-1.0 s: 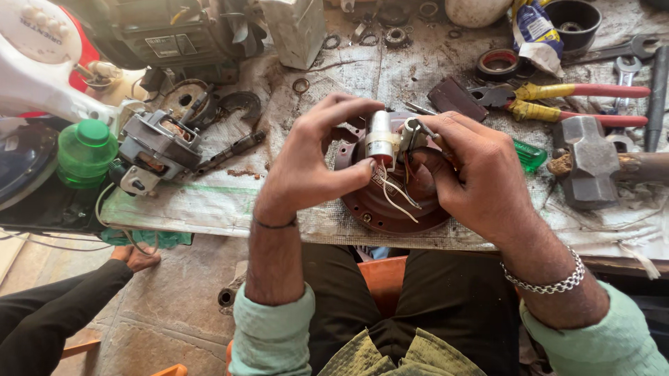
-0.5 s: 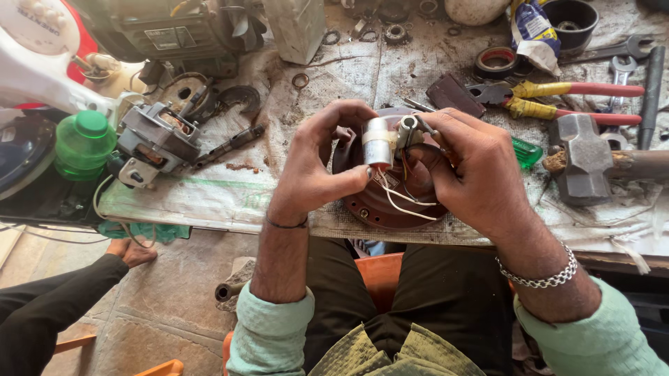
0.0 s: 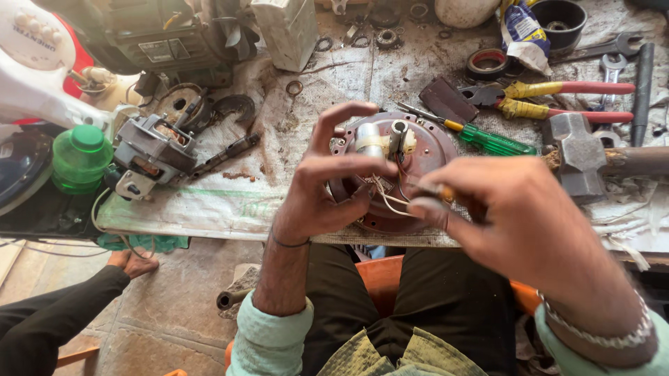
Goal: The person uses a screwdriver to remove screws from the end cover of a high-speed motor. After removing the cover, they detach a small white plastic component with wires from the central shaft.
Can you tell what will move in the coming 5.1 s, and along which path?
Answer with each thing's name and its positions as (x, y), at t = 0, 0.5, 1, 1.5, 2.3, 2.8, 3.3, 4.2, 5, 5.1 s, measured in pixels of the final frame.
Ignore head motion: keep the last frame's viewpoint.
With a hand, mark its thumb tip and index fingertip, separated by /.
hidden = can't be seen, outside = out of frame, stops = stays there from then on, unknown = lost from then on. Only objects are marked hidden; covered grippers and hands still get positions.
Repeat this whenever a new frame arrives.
amber-handled screwdriver: (447, 193) (456, 208) (435, 176) (449, 154) (477, 167) (440, 214) (448, 187) (439, 204) (488, 182) (487, 179)
left hand: (366, 189)/(389, 170) (377, 190)/(381, 180) (371, 215)/(375, 185) (407, 174)/(413, 148) (407, 181)/(410, 163) (405, 174)/(407, 156) (407, 179)/(408, 160) (406, 178)/(403, 168) (394, 170)/(397, 157) (394, 168)/(398, 156)
right hand: (423, 210)/(421, 194) (442, 230)/(440, 205) (415, 193)/(416, 166) (425, 157)/(433, 150) (445, 169)/(434, 160) (433, 182)/(427, 159) (450, 164)/(440, 144) (431, 172)/(419, 156) (465, 184)/(462, 159) (466, 181)/(461, 159)

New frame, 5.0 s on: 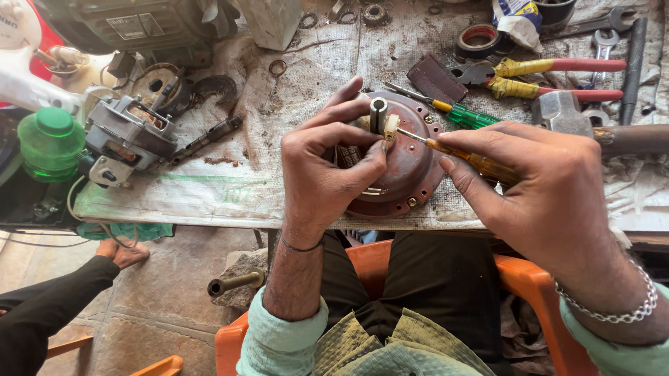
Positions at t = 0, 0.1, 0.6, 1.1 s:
left hand: (378, 149)/(381, 136) (378, 147)/(381, 135) (374, 146)/(372, 144) (380, 147)/(371, 152)

